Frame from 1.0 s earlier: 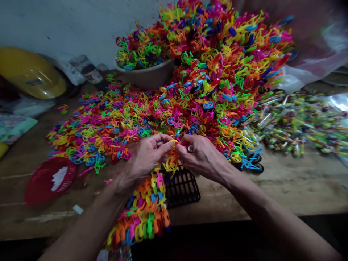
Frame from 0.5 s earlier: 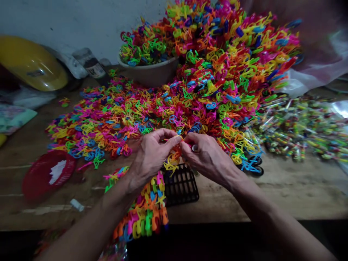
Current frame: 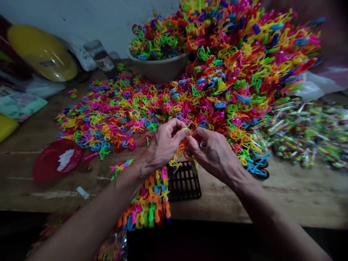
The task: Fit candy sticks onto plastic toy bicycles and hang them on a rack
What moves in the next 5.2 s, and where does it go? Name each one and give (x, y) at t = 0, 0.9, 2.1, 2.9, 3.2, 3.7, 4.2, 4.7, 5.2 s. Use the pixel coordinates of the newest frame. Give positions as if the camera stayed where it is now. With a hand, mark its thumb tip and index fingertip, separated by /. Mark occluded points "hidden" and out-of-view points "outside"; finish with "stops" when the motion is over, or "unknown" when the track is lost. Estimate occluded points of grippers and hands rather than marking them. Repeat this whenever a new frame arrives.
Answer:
small bunch of yellow, orange and pink plastic toy bicycles: (182, 150) (192, 150) (188, 147) (187, 144) (189, 144) (189, 145) (198, 135) (195, 149) (188, 149)
candy stick tube with white end: (203, 145) (221, 139) (217, 149) (210, 158) (211, 160) (213, 164) (216, 165) (221, 176) (213, 166)
left hand: (191, 130)/(187, 132) (190, 134)/(202, 135) (189, 137)/(187, 141) (190, 137)/(185, 137) (194, 139)/(188, 139) (195, 127)/(192, 128) (199, 135)/(203, 126) (202, 142)/(208, 133) (193, 140)/(198, 128)
right hand: (188, 138)/(194, 146) (199, 137)/(194, 132) (199, 142)/(190, 140) (198, 143)/(189, 133) (198, 146)/(192, 136) (200, 145)/(199, 143) (202, 144)/(200, 132) (205, 152)/(203, 140) (198, 150)/(194, 141)

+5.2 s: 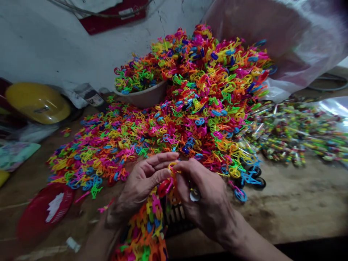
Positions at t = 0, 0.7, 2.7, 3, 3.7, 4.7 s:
small bunch of yellow, orange and pink plastic toy bicycles: (169, 180) (171, 183) hidden hidden outside (132, 201)
candy stick tube with white end: (195, 195) (199, 178) hidden hidden hidden (171, 246)

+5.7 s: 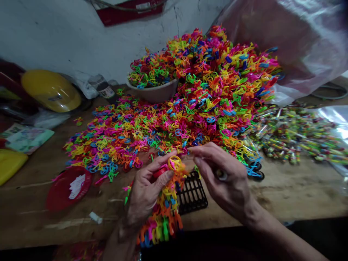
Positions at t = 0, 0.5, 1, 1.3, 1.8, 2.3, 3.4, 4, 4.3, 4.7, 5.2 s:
small bunch of yellow, orange and pink plastic toy bicycles: (173, 171) (178, 174) (180, 172) (182, 178) (179, 182) (182, 193) (184, 182) (183, 177) (183, 182) (187, 181) (189, 179)
candy stick tube with white end: (221, 174) (212, 170) (209, 171) (211, 175) (209, 177) (216, 182) (213, 184) (219, 171) (219, 174) (218, 166) (218, 164)
left hand: (174, 170)/(174, 154) (178, 172)/(177, 166) (180, 172)/(180, 167) (181, 176)/(184, 167) (183, 171)/(179, 162) (188, 174)/(186, 167) (187, 174)/(184, 175) (190, 172)/(185, 174) (189, 177)/(182, 179) (194, 176)/(186, 178) (196, 172)/(192, 174)
right hand: (194, 165)/(187, 155) (190, 168)/(181, 162) (189, 172)/(183, 166) (193, 175)/(183, 163) (191, 174)/(182, 169) (197, 182)/(193, 181) (202, 172)/(200, 175) (202, 166)/(198, 167) (200, 171)/(198, 173) (199, 171)/(203, 175) (200, 168)/(204, 171)

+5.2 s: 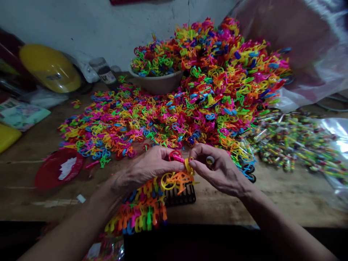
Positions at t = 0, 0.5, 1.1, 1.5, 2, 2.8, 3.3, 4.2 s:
small bunch of yellow, orange and pink plastic toy bicycles: (179, 173) (177, 172) (175, 156) (179, 155) (180, 158) (181, 165) (180, 164) (186, 180)
candy stick tube with white end: (210, 161) (209, 160) (205, 163) (205, 162) (208, 168) (205, 173) (205, 171) (211, 171)
left hand: (186, 166)/(182, 168) (186, 165)/(187, 159) (178, 152)/(175, 148) (176, 158)/(176, 151) (175, 160)/(178, 156) (179, 168)/(177, 167) (176, 164)/(174, 165) (184, 174)/(184, 174)
right hand: (192, 162)/(195, 166) (190, 161)/(190, 165) (181, 162)/(183, 149) (187, 157)/(181, 146) (188, 160)/(185, 148) (186, 169)/(181, 152) (187, 167)/(181, 153) (194, 173)/(191, 176)

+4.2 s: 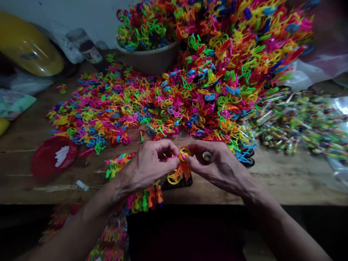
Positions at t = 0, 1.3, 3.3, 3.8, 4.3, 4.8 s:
small bunch of yellow, orange and pink plastic toy bicycles: (181, 165) (184, 167) hidden hidden (191, 158) (190, 164)
candy stick tube with white end: (207, 156) (211, 151) hidden hidden (219, 170) (217, 176)

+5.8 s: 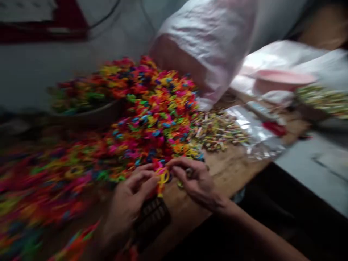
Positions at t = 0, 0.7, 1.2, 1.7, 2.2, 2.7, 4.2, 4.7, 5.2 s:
small bunch of yellow, orange and pink plastic toy bicycles: (162, 176) (153, 189) (155, 188) (153, 188) (151, 183) (151, 185) (154, 185) (150, 177) (141, 188)
candy stick tube with white end: (189, 173) (178, 182) (176, 180) (171, 186) (172, 184) (171, 182) (177, 175) (169, 182) (167, 174)
left hand: (156, 179)/(157, 182) (152, 190)/(152, 198) (151, 189)/(153, 195) (149, 185)/(150, 193) (153, 189)/(155, 189) (152, 189)/(153, 190) (153, 182)/(151, 188) (153, 182)/(153, 184) (137, 176)/(134, 185)
right hand: (169, 171)/(162, 171) (160, 184)/(163, 186) (158, 186)/(164, 187) (157, 186)/(159, 186) (158, 184)/(157, 184) (158, 183)/(156, 187) (160, 178)/(160, 180) (158, 181)/(154, 182) (153, 176)/(147, 167)

